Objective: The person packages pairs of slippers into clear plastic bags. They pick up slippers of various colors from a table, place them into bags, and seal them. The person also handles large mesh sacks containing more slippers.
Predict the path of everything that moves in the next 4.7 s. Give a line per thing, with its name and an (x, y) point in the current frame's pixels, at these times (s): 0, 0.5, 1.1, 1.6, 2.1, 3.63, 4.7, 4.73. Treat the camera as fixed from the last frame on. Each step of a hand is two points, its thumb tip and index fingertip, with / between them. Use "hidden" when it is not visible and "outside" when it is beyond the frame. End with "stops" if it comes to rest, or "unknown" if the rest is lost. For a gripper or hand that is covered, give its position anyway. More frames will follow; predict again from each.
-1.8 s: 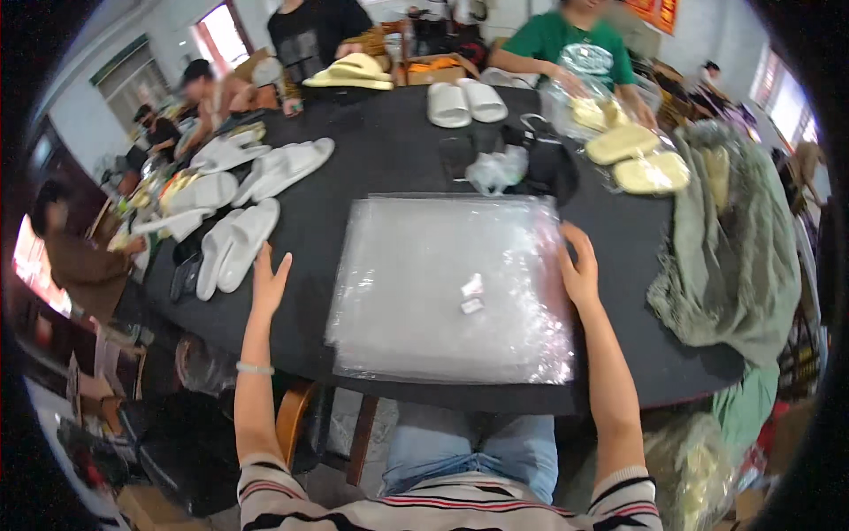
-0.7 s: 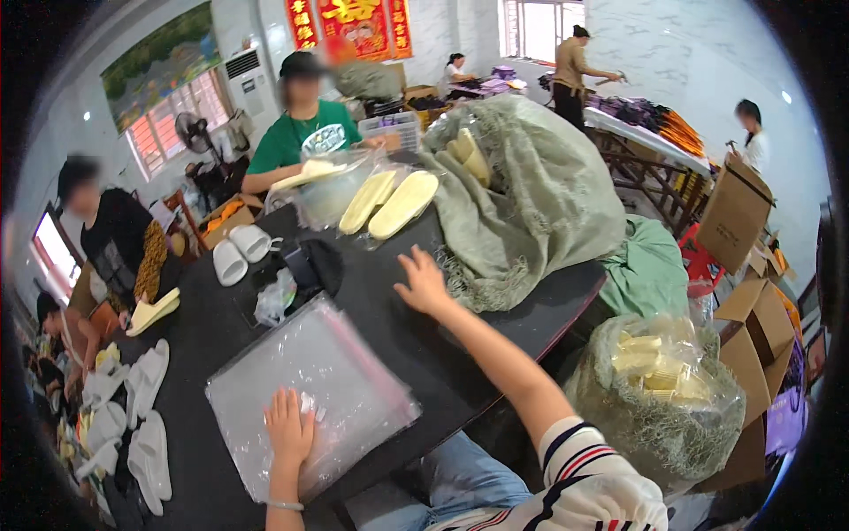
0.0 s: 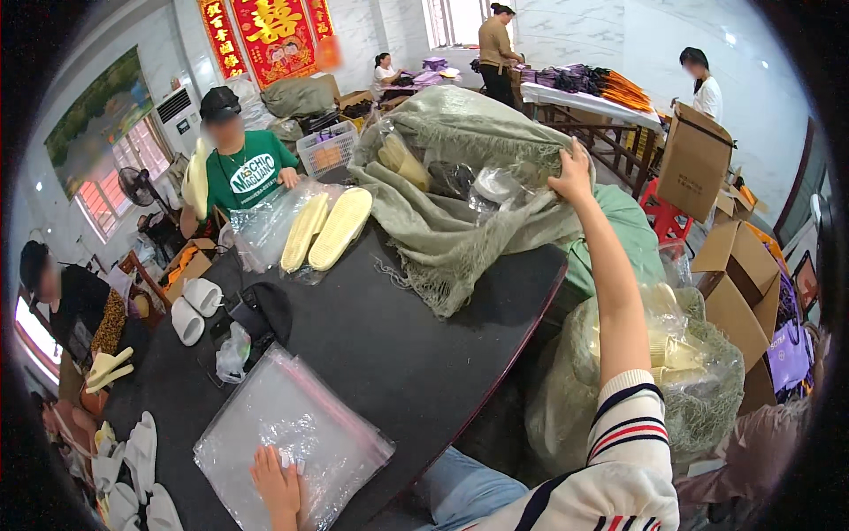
large grey-green woven sack: (464, 183) (473, 178) (484, 189) (459, 191) stops
pair of white slippers: (496, 190) (496, 190) (496, 190) (496, 190) (482, 213) (289, 458) (260, 467) (259, 465)
clear plastic slipper bag: (495, 191) (495, 191) (495, 191) (495, 191) (479, 212) (300, 445) (261, 463) (261, 459)
left hand: (294, 468)/(269, 448) (291, 474)/(265, 453) (294, 467)/(269, 446) (291, 470)/(267, 450) (296, 463)/(270, 445) (301, 461)/(275, 442) (241, 477)/(231, 463) (243, 478)/(233, 464)
right hand: (547, 180)/(562, 151) (597, 186)/(604, 160) (583, 259)/(588, 237) (555, 206)/(575, 180) (515, 194)/(516, 188) (415, 325)/(403, 329) (354, 415)/(350, 425) (357, 417)/(354, 427)

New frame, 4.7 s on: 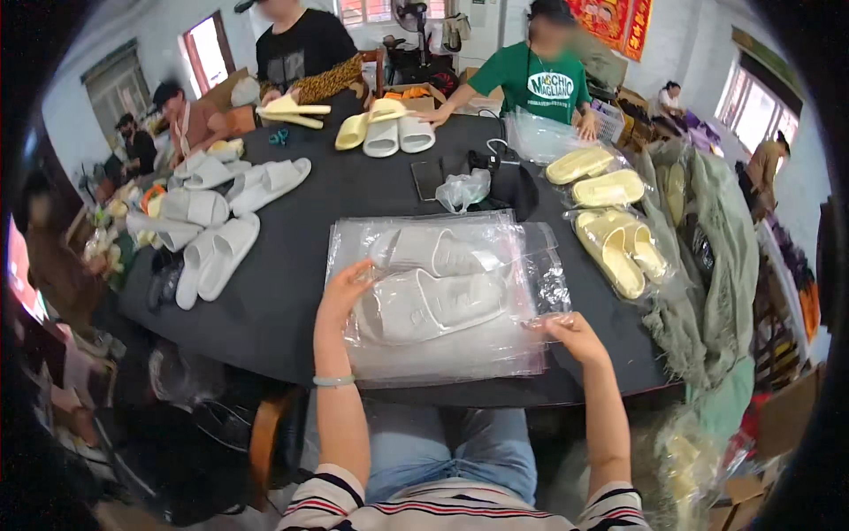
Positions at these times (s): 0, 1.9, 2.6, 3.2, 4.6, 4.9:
pair of white slippers: (431, 284) (612, 247) (481, 274) (440, 285) stops
clear plastic slipper bag: (455, 283) (445, 299) (427, 290) (433, 286) stops
right hand: (552, 323)/(532, 328) (620, 259)/(613, 245) (489, 272)/(502, 274) (529, 333)/(532, 321) (473, 340)/(477, 320) (478, 337)/(479, 322)

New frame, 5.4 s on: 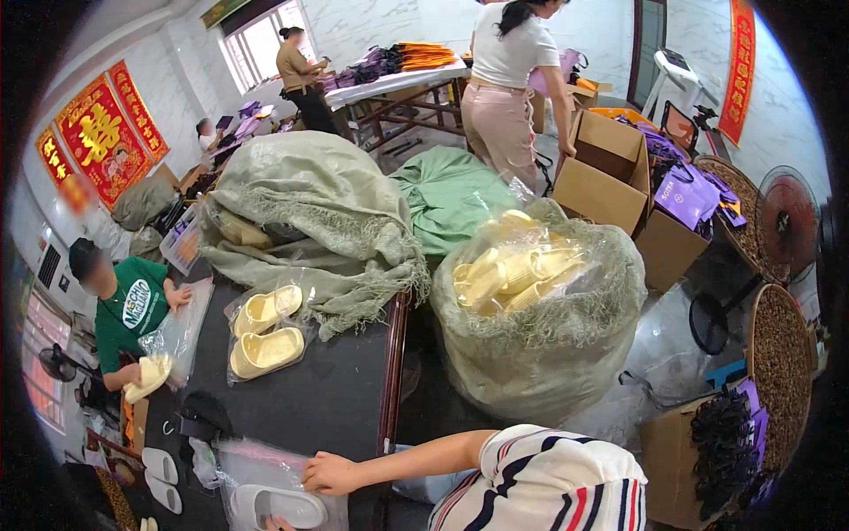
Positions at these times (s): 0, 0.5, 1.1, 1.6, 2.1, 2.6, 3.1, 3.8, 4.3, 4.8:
pair of white slippers: (279, 508) outside outside outside outside stops
pair of yellow slippers: (267, 331) (267, 331) (267, 331) (267, 331) (267, 331) (267, 331) (263, 333) (207, 506) (283, 513) (283, 505)
clear plastic slipper bag: (271, 329) (271, 329) (271, 329) (271, 329) (271, 329) (271, 329) (268, 330) (201, 485) (284, 495) (281, 500)
left hand: (277, 519)/(271, 524) outside outside outside outside outside outside outside outside outside
right hand: (321, 493)/(311, 492) (325, 490)/(319, 489) (330, 477)/(319, 479) (328, 475)/(318, 476) (326, 477)/(317, 479) (328, 476)/(309, 469) (279, 328)/(283, 324) (202, 456)/(204, 470) (317, 423)/(320, 433) (302, 460)/(274, 459)

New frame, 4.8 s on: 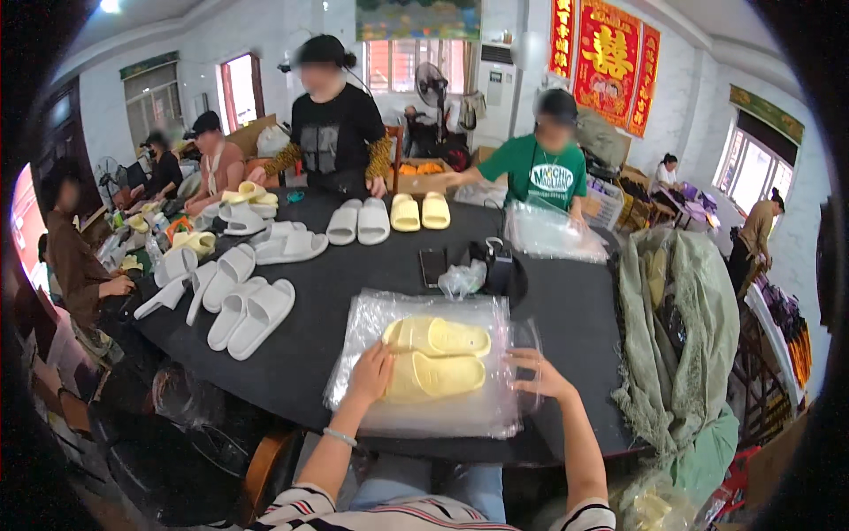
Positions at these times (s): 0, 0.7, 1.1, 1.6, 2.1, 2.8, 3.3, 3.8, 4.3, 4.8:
pair of yellow slippers: (435, 357) (424, 365) (444, 365) (593, 371) (458, 370) (473, 380) (476, 379) (456, 373) (451, 379) (364, 354)
clear plastic slipper bag: (451, 361) (438, 366) (428, 360) (442, 363) (461, 362) (464, 359) (437, 363) stops
left hand: (392, 358)/(387, 345) (385, 354)/(370, 341) (363, 352)/(364, 339) (356, 347)/(359, 335) (364, 342)/(361, 334) (382, 308)/(382, 305) (375, 315)/(376, 299) (383, 381)/(378, 359) (461, 383)/(468, 375) (360, 352)/(364, 349)
right hand: (511, 390)/(505, 362) (429, 373)/(433, 360) (434, 366)/(442, 358) (590, 368)/(595, 371) (433, 359)/(447, 350) (439, 369)/(451, 357) (448, 374)/(453, 367) (463, 376)/(466, 372) (523, 367)/(529, 351) (507, 383)/(507, 370)

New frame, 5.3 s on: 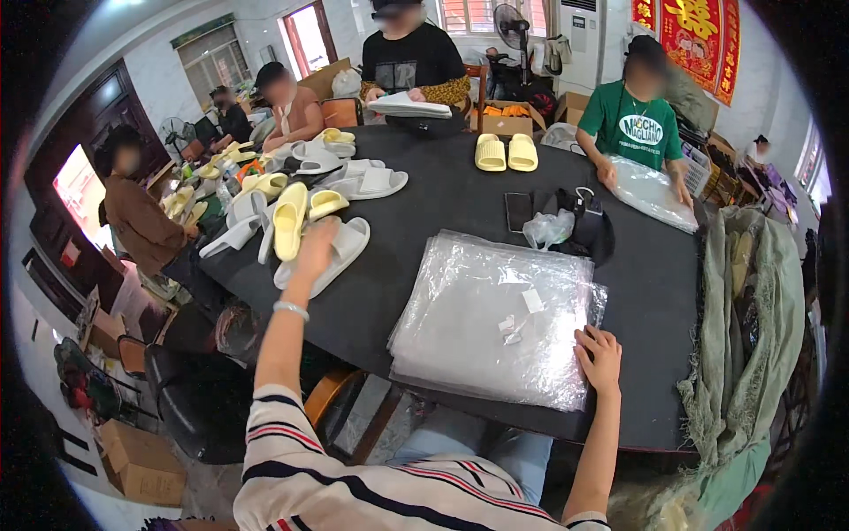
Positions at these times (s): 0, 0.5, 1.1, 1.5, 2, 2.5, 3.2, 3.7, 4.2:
large grey-green woven sack: (743, 319) (743, 319) (743, 319) (737, 325) (749, 332) (747, 325) (764, 333) (764, 330) (768, 315)
pair of yellow slippers: (304, 214) (327, 219) stops
left hand: (337, 247)/(342, 224) (421, 291)/(415, 276) (427, 309)/(416, 280) (419, 307)/(408, 280) (426, 308)/(415, 282) (431, 309)/(428, 290) (431, 309)/(425, 290) stops
right hand: (581, 351)/(583, 335) (583, 348)/(593, 327) (700, 338)/(721, 324) (753, 409)/(760, 404) (777, 377)/(771, 374) (772, 383)/(776, 378) (787, 332)/(802, 304) (780, 332)/(792, 305) (684, 295)/(695, 255)

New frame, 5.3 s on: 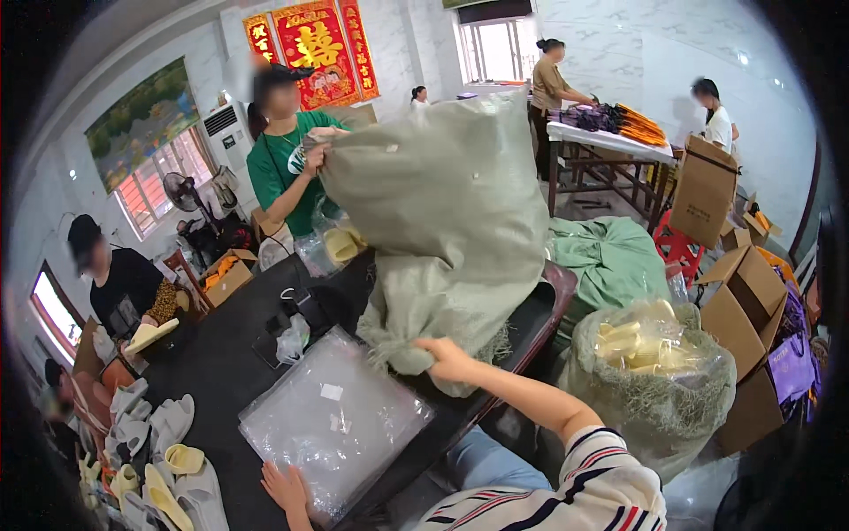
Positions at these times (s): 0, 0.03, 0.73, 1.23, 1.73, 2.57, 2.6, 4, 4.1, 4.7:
large grey-green woven sack: (444, 232) (442, 230) (445, 252) (424, 237) (433, 236) (413, 211) (413, 210) (450, 220) (458, 224) (456, 226)
right hand: (425, 366)/(406, 345) (431, 358)/(415, 338) (535, 245)/(553, 240) (512, 166)/(511, 170) (535, 176)/(535, 179) (472, 86)/(477, 84) (489, 73)/(493, 71) (592, 95)/(583, 102) (576, 113)/(573, 117) (563, 137)/(556, 136)

